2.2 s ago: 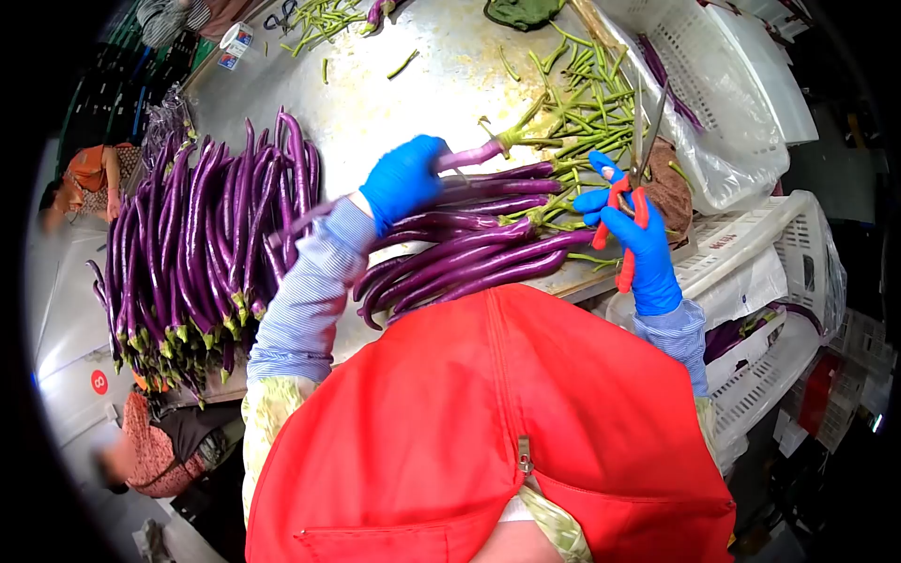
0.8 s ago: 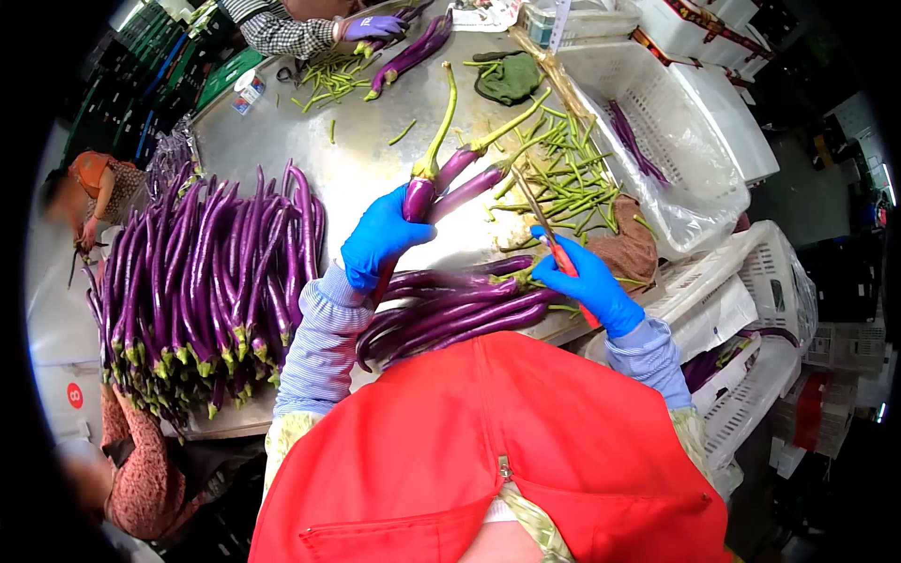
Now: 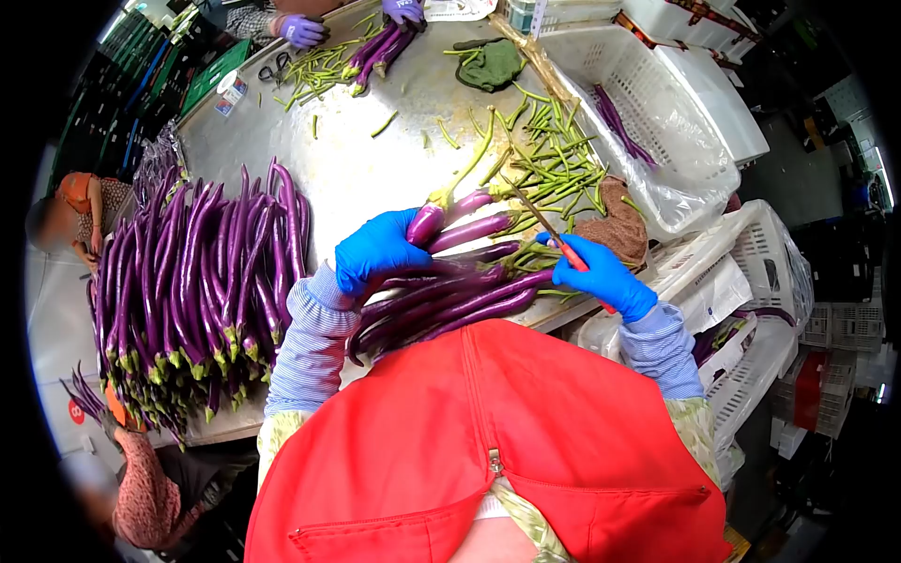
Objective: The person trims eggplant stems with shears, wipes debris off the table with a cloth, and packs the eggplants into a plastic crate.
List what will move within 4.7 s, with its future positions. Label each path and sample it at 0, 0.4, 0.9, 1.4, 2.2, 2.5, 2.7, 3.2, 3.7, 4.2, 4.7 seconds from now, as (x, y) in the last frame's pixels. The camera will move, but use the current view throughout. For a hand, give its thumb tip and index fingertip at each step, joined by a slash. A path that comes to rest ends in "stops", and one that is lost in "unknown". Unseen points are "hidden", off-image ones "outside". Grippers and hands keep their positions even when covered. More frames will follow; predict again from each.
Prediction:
red-handled shears: (556, 239) (541, 262) (547, 261) (504, 255) (418, 279) (478, 264) (604, 242) (652, 271) (635, 266) (619, 264) (604, 264)
small bunch of purple eggplants: (427, 236) (434, 247) (433, 250) (44, 245) (87, 318) hidden hidden hidden hidden hidden hidden
small bunch of purple eggplants: hidden hidden hidden hidden hidden hidden (401, 302) (435, 272) (452, 269) (437, 280) (453, 267)
left hand: (438, 264)/(446, 232) (427, 248)/(441, 202) (441, 248)/(451, 225) unknown
right hand: (557, 272)/(547, 247) (547, 294)/(534, 278) (523, 262)/(512, 259) (490, 284)/(479, 232) (394, 307)/(400, 254) (460, 282)/(451, 232) (573, 274)/(569, 220) (626, 296)/(622, 253) (604, 288)/(602, 248) (595, 286)/(589, 250) (581, 290)/(577, 255)

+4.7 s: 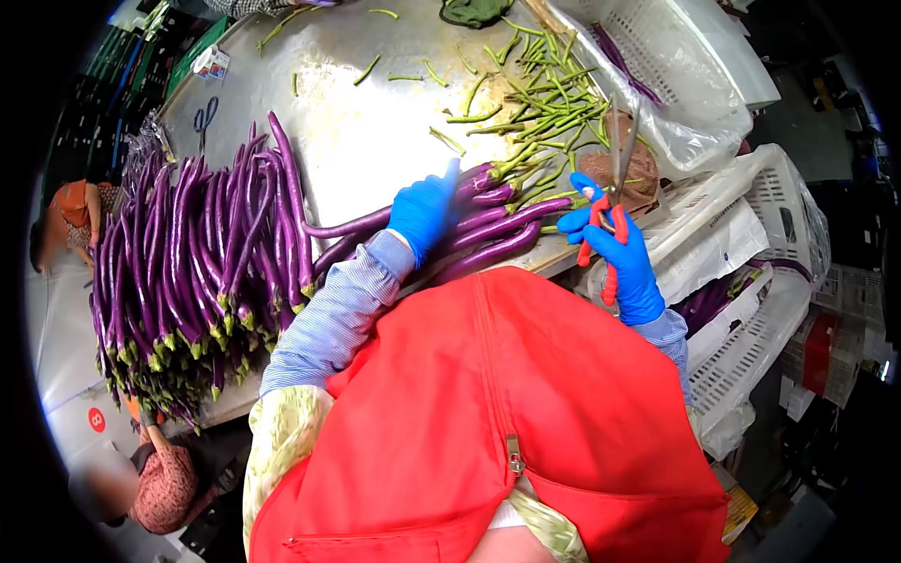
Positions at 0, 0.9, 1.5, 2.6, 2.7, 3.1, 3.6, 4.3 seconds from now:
red-handled shears: (614, 197) (560, 205) (551, 221) (530, 194) (531, 196) (537, 199) (451, 214) (547, 176)
small bunch of purple eggplants: (448, 208) (417, 210) (422, 219) (408, 215) (408, 216) (165, 195) (74, 340) hidden
left hand: (453, 213)/(456, 160) (429, 224)/(426, 153) (429, 221)/(446, 166) (421, 230)/(414, 158) (421, 231)/(415, 160) (212, 174)/(164, 140) (60, 341)/(66, 346) (143, 179)/(154, 136)
right hand: (589, 226)/(582, 188) (564, 245)/(558, 206) (564, 262)/(549, 243) (534, 234)/(522, 204) (533, 231)/(524, 208) (521, 225)/(506, 203) (438, 258)/(436, 222) (525, 206)/(518, 168)

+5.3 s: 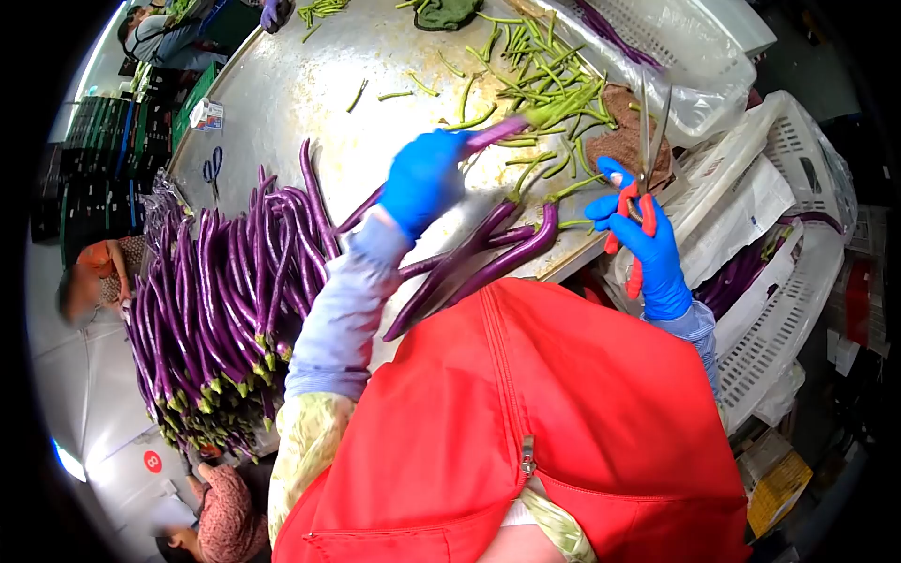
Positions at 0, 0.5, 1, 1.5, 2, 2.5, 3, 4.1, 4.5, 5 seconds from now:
red-handled shears: (642, 186) (624, 178) (615, 186) (537, 204) (527, 216) (537, 217) (549, 223) (527, 191) (527, 197) (506, 205)
small bunch of purple eggplants: (439, 162) (398, 217) (449, 242) (370, 252) (382, 259) (400, 272) (406, 276) (129, 299) (127, 385) (138, 381)
left hand: (459, 161)/(472, 145) (405, 227)/(397, 213) (468, 249)/(461, 229) (372, 272)/(387, 235) (381, 287)/(405, 247) (400, 298)/(418, 268) (411, 301)/(427, 275) (101, 313)/(102, 296) (113, 402)/(111, 393) (124, 370)/(132, 386)
right hand: (614, 216)/(608, 177) (597, 209)/(593, 176) (593, 215)/(583, 194) (556, 246)/(539, 208) (535, 255)/(518, 232) (556, 254)/(542, 213) (569, 253)/(558, 227) (522, 230)/(511, 212) (523, 231)/(524, 241) (501, 248)/(487, 216)

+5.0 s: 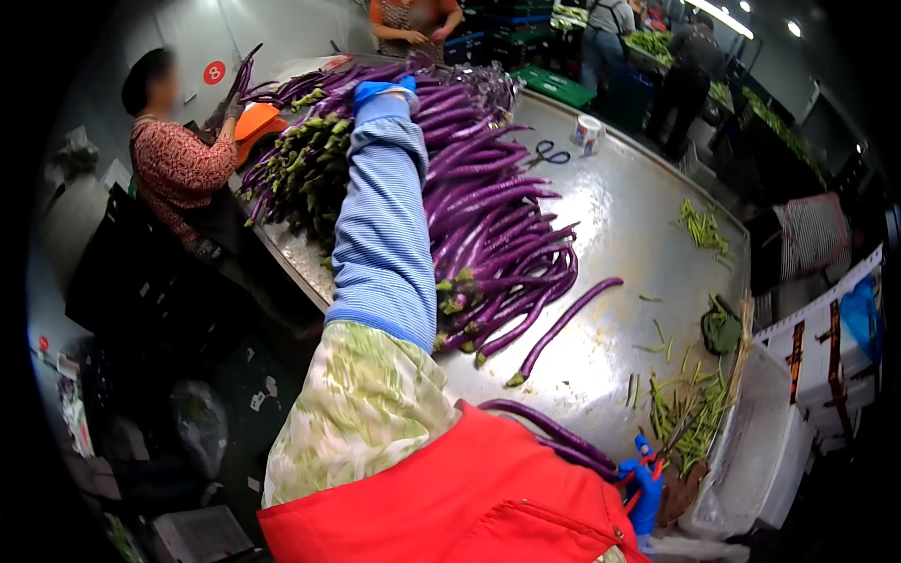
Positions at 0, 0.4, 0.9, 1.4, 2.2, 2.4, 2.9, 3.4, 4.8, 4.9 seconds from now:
red-handled shears: (659, 457) (685, 482) (675, 512) (672, 506) (666, 499) (658, 494) (631, 475) (639, 475) (627, 477) (624, 481)
pair of purple eggplants: (556, 436) (556, 436) (565, 450) (598, 429) (578, 392) (578, 391) (590, 391) (585, 430) stops
left hand: (408, 80)/(374, 82) (622, 340)/(629, 326) (589, 456)/(596, 444) (629, 457)/(646, 441) (617, 422)/(639, 400) (633, 419)/(637, 407) (638, 418)/(640, 404) (620, 456)/(631, 442) stops
right hand: (637, 468)/(639, 447) (667, 481)/(675, 463) (671, 502)/(680, 486) (673, 498)/(680, 481) (671, 497)/(669, 483) (668, 492)/(670, 477) (632, 493)/(644, 472) (644, 494)/(651, 469) (632, 496)/(640, 477) (632, 494)/(641, 477)

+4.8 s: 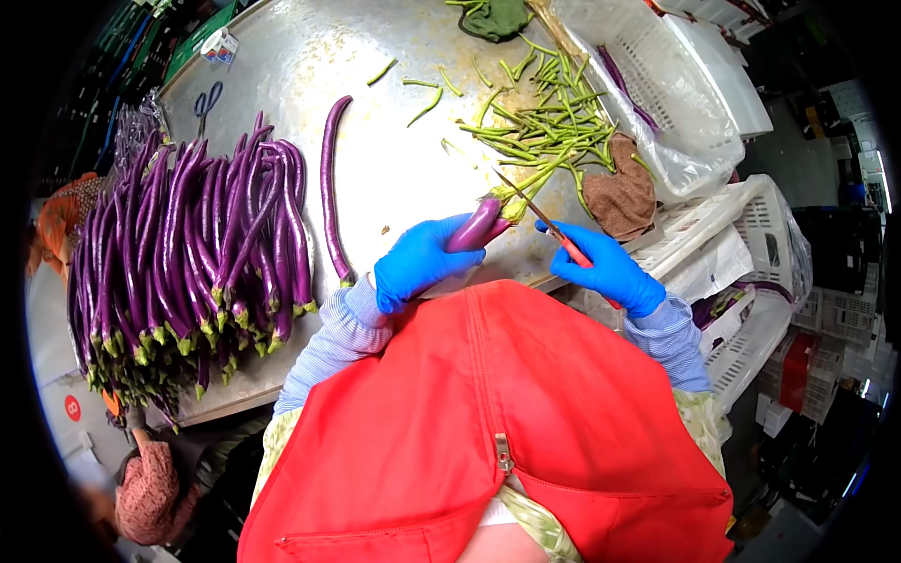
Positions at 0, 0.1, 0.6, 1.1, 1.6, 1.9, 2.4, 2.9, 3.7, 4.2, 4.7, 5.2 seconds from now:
red-handled shears: (552, 228) (556, 233) (555, 187) (472, 202) hidden hidden hidden (483, 205) stops
pair of purple eggplants: (462, 245) (462, 241) (438, 298) (386, 402) (275, 300) (108, 354) (57, 378) hidden hidden hidden hidden hidden
left hand: (485, 260)/(487, 223) (482, 261)/(486, 225) (466, 318)/(481, 288) (417, 407)/(411, 381) (257, 378)/(227, 303) (177, 420)/(141, 338) unknown
right hand: (557, 267)/(547, 234) (559, 259)/(549, 231) (537, 232)/(538, 184) (453, 248)/(445, 204) (274, 224)/(268, 196) (99, 387)/(92, 316) (129, 386)/(112, 366) (193, 312)/(191, 283) (174, 505)/(148, 497) (231, 399)/(216, 373) (338, 218)/(344, 210) (297, 208)/(289, 216)

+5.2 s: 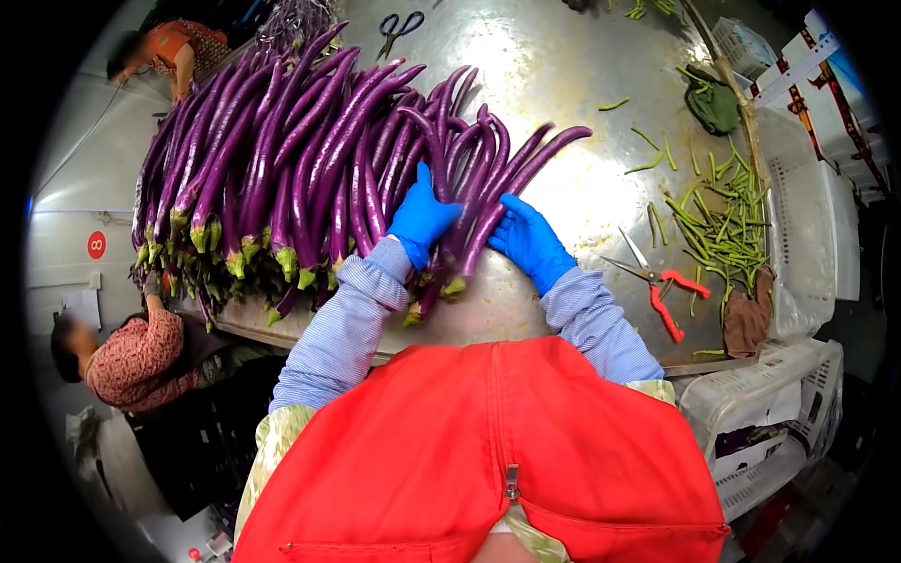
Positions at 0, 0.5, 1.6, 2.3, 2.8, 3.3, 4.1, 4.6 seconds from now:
large bundle of purple eggplants: (472, 204) (489, 224) (511, 235) (518, 222) (524, 222) (504, 217) (376, 157) (70, 204)
left hand: (456, 207)/(419, 164) (497, 240)/(476, 208) (498, 250)/(502, 237) (511, 200)/(511, 198) (523, 192)/(525, 190) (497, 193)/(510, 191) (301, 252)/(327, 142) (56, 198)/(66, 182)
right hand: (507, 196)/(491, 198) (505, 212)/(483, 211) (532, 240)/(523, 235) (530, 214)/(524, 215) (534, 211)/(524, 201) (509, 212)/(496, 198) (438, 177)/(417, 170) (52, 189)/(63, 194)

